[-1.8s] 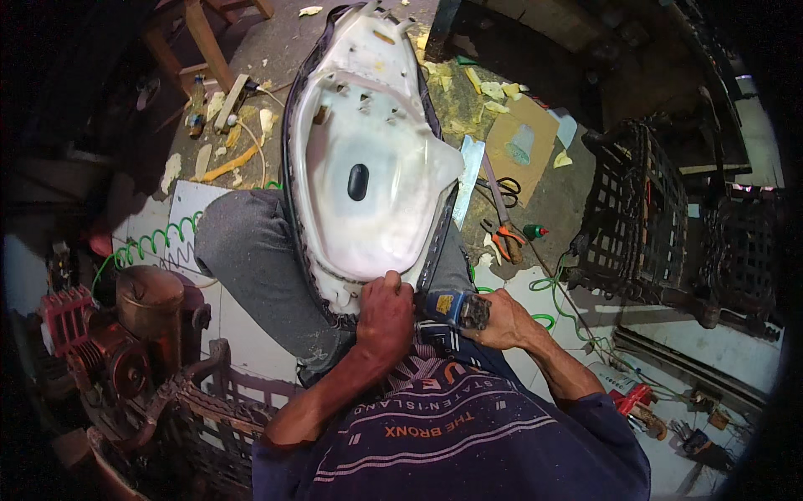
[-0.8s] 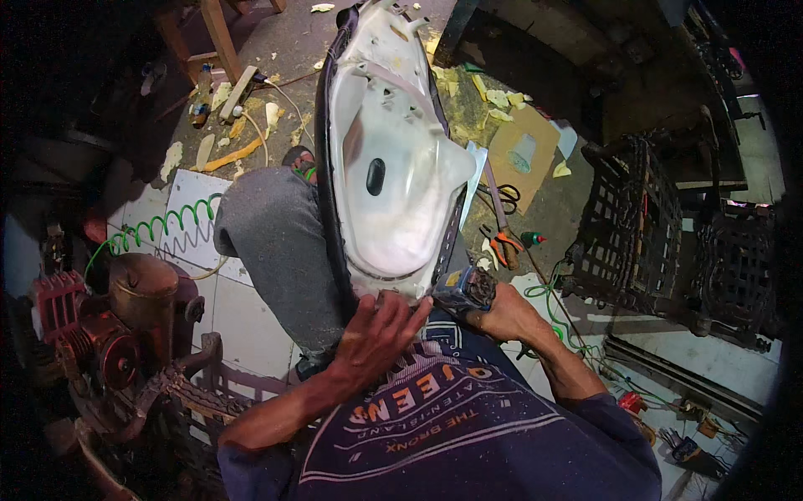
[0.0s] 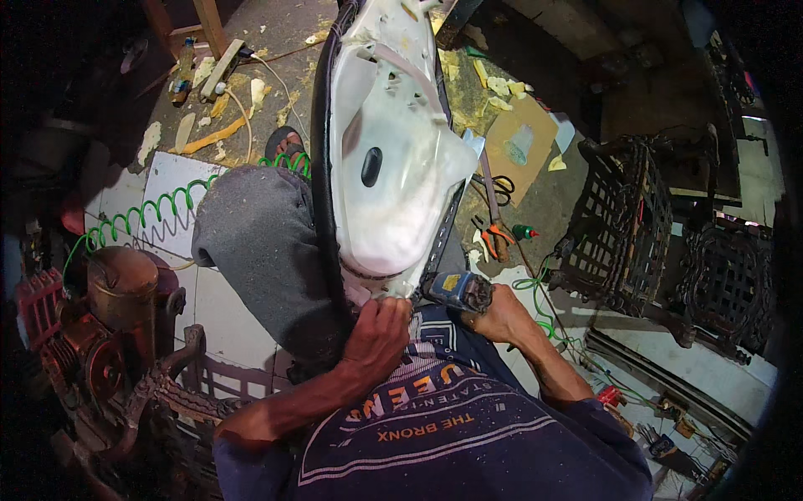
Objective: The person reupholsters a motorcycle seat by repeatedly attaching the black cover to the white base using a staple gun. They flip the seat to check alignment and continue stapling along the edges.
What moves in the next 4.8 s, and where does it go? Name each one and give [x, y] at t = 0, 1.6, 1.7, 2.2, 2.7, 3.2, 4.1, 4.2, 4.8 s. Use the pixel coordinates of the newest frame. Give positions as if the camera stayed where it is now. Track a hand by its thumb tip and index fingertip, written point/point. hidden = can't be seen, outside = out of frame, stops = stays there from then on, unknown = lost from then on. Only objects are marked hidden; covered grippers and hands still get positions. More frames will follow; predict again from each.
blue pneumatic staple gun: [458, 291] [456, 305] [454, 304] [475, 300] [460, 293] [487, 287] [512, 269] [515, 264] [482, 296]
left hand: [396, 330]/[402, 302] [411, 329]/[412, 317] [410, 327]/[412, 316] [414, 321]/[415, 301] [382, 330]/[388, 298] [376, 321]/[389, 290] [368, 329]/[380, 294] [368, 336]/[375, 298] [412, 326]/[404, 281]
right hand: [462, 317]/[471, 311] [463, 330]/[470, 321] [463, 328]/[470, 319] [476, 327]/[480, 319] [457, 322]/[461, 308] [481, 319]/[479, 300] [499, 307]/[503, 295] [498, 292]/[506, 278] [482, 244]/[493, 228]

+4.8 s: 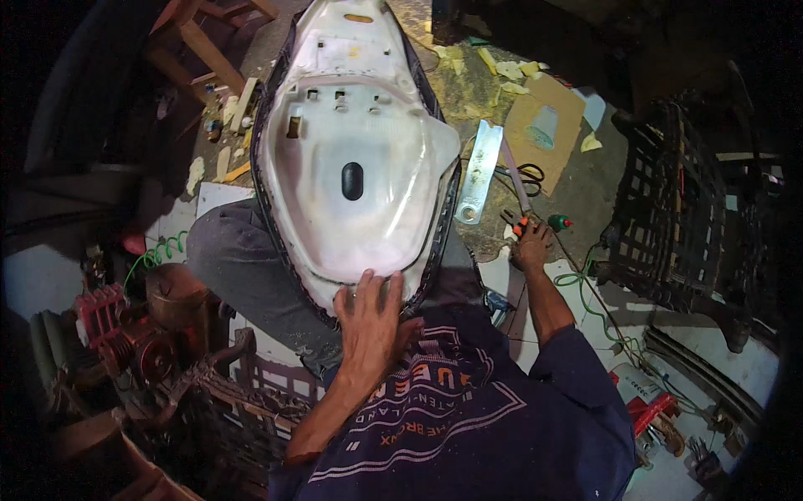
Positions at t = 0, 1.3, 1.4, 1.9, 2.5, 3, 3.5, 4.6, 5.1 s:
orange-handled pliers: [519, 227] [447, 261] [445, 261] [455, 295] [442, 260] [446, 258] [429, 256] [455, 265] [455, 258]
left hand: [415, 325]/[400, 280] [420, 315]/[395, 270] [422, 314]/[397, 270] [424, 311]/[399, 266] [427, 309]/[404, 264] [426, 307]/[404, 265] [425, 306]/[401, 262] stops
right hand: [521, 239]/[530, 221] [469, 263]/[460, 257] [466, 260]/[456, 256] [483, 286]/[472, 280] [466, 256]/[457, 251] [468, 256]/[467, 249] [453, 246]/[452, 243] [482, 267]/[476, 260] [471, 264]/[483, 250]

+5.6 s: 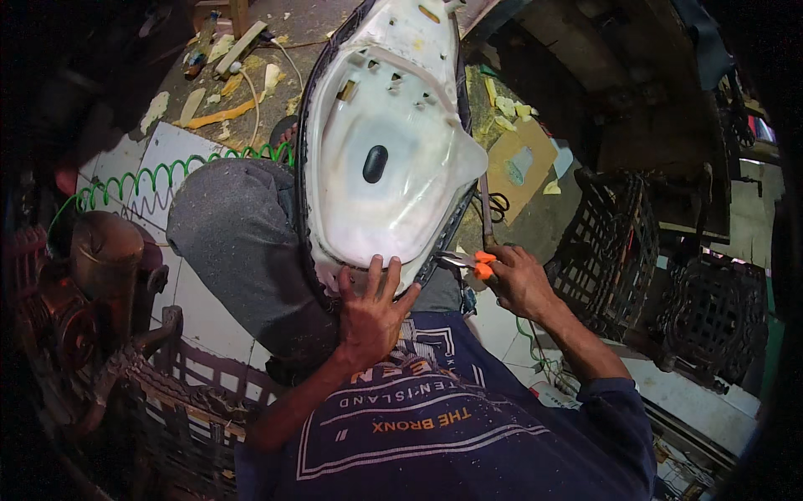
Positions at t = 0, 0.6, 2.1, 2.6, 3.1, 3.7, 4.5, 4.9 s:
motorcycle seat with white base and black cover: [383, 143] [380, 142] [440, 177] [421, 216] [395, 219] [392, 207] [368, 150] [399, 140]
orange-handled pliers: [481, 264] [472, 253] hidden hidden hidden hidden [484, 285] [484, 285]
left hand: [403, 308]/[413, 286] [401, 312]/[411, 290] [355, 278]/[322, 269] [331, 229]/[296, 163] [305, 188]/[286, 197] [313, 119]/[293, 113] [268, 76]/[242, 105] [378, 199]/[361, 161]
right hand: [492, 283]/[491, 270] [476, 268]/[485, 264] [449, 236]/[485, 187] [372, 218]/[381, 150] [349, 183]/[365, 161] [328, 87]/[345, 79] [311, 240]/[319, 181] [361, 227]/[392, 183]

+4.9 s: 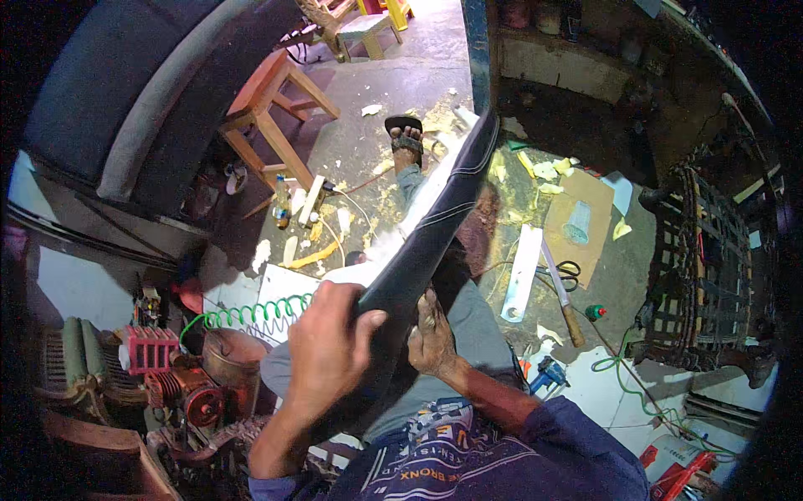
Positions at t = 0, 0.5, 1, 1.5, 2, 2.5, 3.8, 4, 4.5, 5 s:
motorcycle seat with white base and black cover: [404, 269] [406, 293] [401, 288] [402, 286] [403, 282] stops
blue pneumatic staple gun: [547, 374] [550, 373] [579, 335] [481, 300] [486, 306] [479, 303] [475, 276] [497, 260] [496, 286] [484, 304]
left hand: [377, 320]/[360, 299] [475, 364]/[473, 343] [453, 369]/[452, 354] [457, 369]/[457, 356] [453, 368]/[456, 360] [452, 366]/[452, 361] [454, 365]/[456, 354] [456, 362]/[459, 349] stops
right hand: [410, 334]/[418, 298] [538, 375]/[566, 375] [568, 348]/[565, 351] [496, 322]/[505, 317] [500, 326]/[510, 322] [499, 325]/[509, 317] [500, 298]/[514, 290] [514, 284]/[522, 277] [508, 311]/[514, 302] [498, 329]/[513, 322]

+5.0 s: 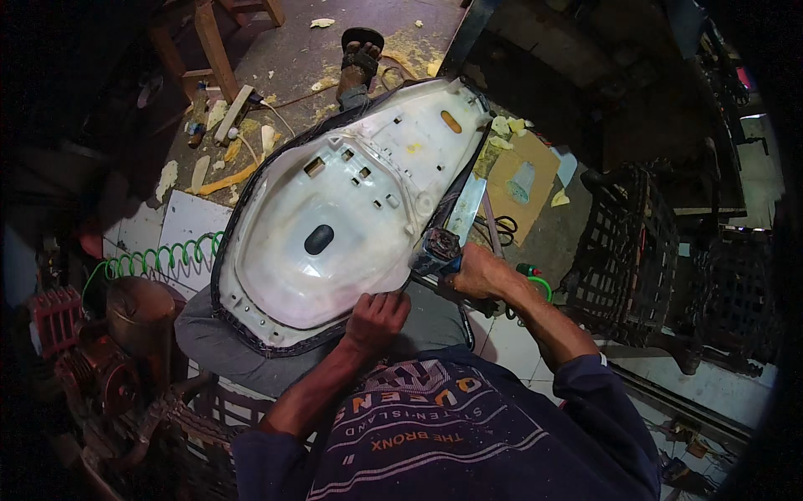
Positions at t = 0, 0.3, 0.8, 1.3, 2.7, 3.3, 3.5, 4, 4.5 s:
motorcycle seat with white base and black cover: [344, 213] [345, 210] [345, 212] [348, 214] [356, 216] [357, 205] stops
blue pneumatic staple gun: [438, 252] [441, 253] [447, 261] [462, 266] [468, 287] [456, 283] [466, 285] [458, 284] [459, 287]
left hand: [396, 313]/[402, 297] [382, 316]/[394, 295] [391, 311]/[396, 288] [385, 305]/[402, 282] [392, 317]/[411, 289] [392, 314]/[404, 288] [398, 315]/[406, 292] [404, 311]/[406, 288] [394, 304]/[391, 273]
right hand: [449, 280]/[461, 273] [451, 286]/[464, 278] [452, 292]/[459, 282] [464, 296]/[470, 285] [471, 316]/[476, 298] [457, 310]/[460, 284] [463, 310]/[463, 289] [453, 315]/[459, 304] [459, 319]/[460, 298]

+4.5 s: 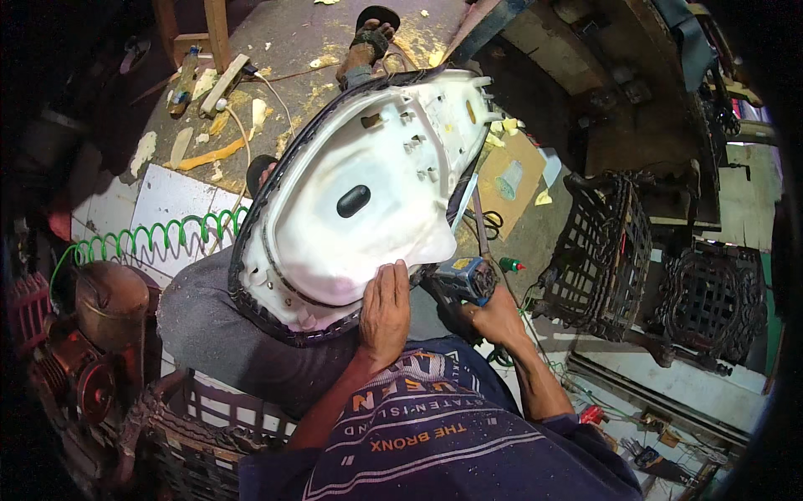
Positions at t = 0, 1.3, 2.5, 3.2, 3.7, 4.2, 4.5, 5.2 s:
motorcycle seat with white base and black cover: [370, 188] hidden [373, 185] [369, 184] [364, 179] [379, 174] [374, 172] [360, 178]
blue pneumatic staple gun: [464, 279] [458, 282] [472, 266] [479, 264] [477, 282] [476, 298] stops
right hand: [465, 310]/[463, 290] [452, 310]/[455, 292] [469, 293]/[477, 282] [477, 294]/[480, 278] [443, 331]/[447, 320] [454, 257]/[455, 255] [429, 291]/[433, 294] [412, 261]/[427, 249]

